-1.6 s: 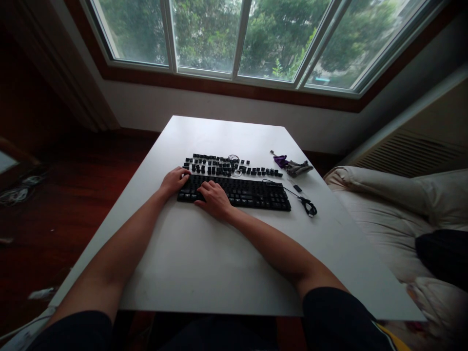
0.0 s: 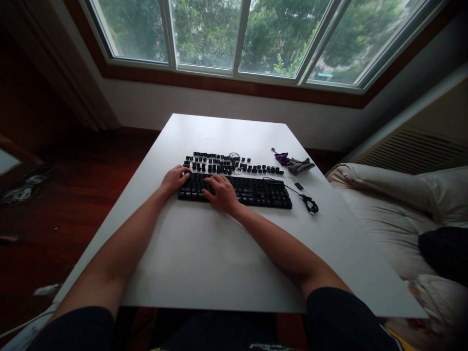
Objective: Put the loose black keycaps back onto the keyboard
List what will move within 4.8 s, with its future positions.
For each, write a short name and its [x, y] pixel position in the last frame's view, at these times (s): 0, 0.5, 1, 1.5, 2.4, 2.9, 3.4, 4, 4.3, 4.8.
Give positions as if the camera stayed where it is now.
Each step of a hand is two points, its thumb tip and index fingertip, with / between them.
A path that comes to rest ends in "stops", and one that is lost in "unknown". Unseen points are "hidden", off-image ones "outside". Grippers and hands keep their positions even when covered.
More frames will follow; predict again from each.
right hand: [204, 191]/[203, 181] [201, 198]/[203, 189] [195, 201]/[199, 191] [196, 201]/[199, 191] [199, 194]/[199, 190] [198, 192]/[200, 193] [198, 192]/[200, 192] [198, 188]/[199, 187] [204, 185]/[203, 183] [201, 188]/[201, 186]

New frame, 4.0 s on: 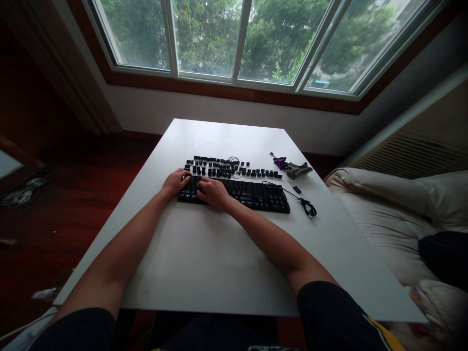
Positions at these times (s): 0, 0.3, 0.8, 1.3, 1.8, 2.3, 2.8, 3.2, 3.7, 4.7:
right hand: [199, 191]/[200, 190] [205, 189]/[203, 186] [202, 192]/[201, 189] [201, 192]/[196, 191] [199, 194]/[195, 190] [200, 194]/[194, 188] [199, 194]/[195, 192] [199, 194]/[195, 192] [200, 193]/[195, 193] [204, 175]/[208, 184]

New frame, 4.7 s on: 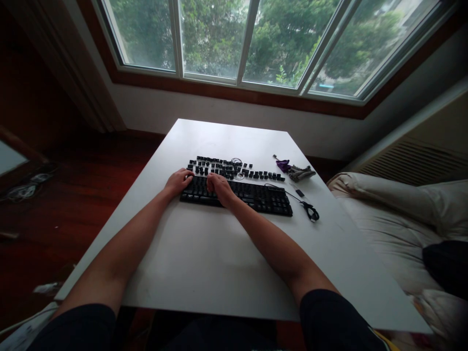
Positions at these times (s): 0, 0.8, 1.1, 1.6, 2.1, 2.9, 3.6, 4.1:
left hand: [192, 177]/[195, 176] [192, 177]/[195, 176] [192, 178]/[195, 176] [193, 177]/[196, 176] [193, 178]/[196, 176] [199, 190]/[201, 175] [198, 192]/[202, 176] [196, 177]/[198, 175]
right hand: [207, 175]/[212, 183] [206, 191]/[202, 189] [204, 203]/[199, 194] [202, 204]/[198, 191] [206, 201]/[203, 190] [209, 204]/[205, 193] [210, 199]/[207, 190] [238, 178]/[236, 173]

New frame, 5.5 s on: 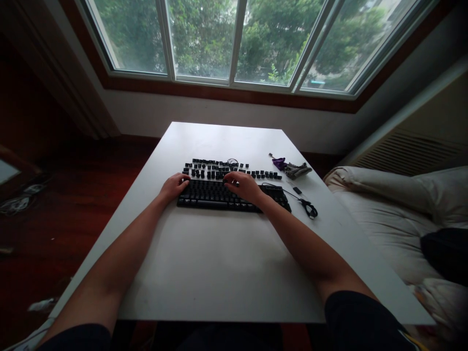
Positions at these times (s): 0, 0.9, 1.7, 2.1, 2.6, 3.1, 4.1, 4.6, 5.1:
black keycap: [225, 181] [229, 184] [230, 194] [230, 194] hidden hidden hidden hidden hidden
black keycap: hidden hidden hidden hidden hidden hidden [224, 175] [225, 191] [222, 193]
right hand: [227, 185]/[225, 181] [230, 188]/[230, 186] [231, 196]/[231, 194] [231, 197]/[231, 195] [236, 177]/[241, 184] [230, 179]/[235, 186] [226, 178]/[225, 175] [228, 196]/[229, 195] [226, 197]/[226, 195]

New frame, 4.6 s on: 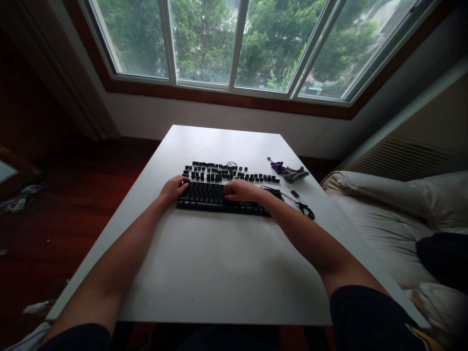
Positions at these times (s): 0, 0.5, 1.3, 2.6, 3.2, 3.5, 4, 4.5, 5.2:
black keycap: hidden hidden hidden [218, 177] [215, 194] [215, 194] hidden hidden hidden
right hand: [228, 198]/[228, 197] [226, 199]/[226, 197] [220, 179]/[228, 185] [221, 181]/[219, 179] [219, 198]/[218, 196] [219, 197]/[218, 196] [212, 192]/[216, 191] [204, 191]/[214, 194] [218, 181]/[216, 177]

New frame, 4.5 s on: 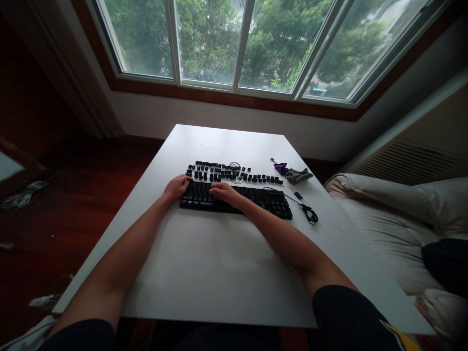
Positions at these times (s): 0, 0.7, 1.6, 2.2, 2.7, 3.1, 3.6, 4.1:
black keycap: hidden [220, 177] [217, 195] [216, 196] [216, 196] hidden hidden hidden
right hand: [208, 191]/[218, 194] [222, 182]/[219, 177] [219, 198]/[219, 196] [219, 200]/[218, 196] [219, 199]/[217, 197] [208, 187]/[217, 189] [207, 198]/[215, 198] [205, 197]/[216, 200]

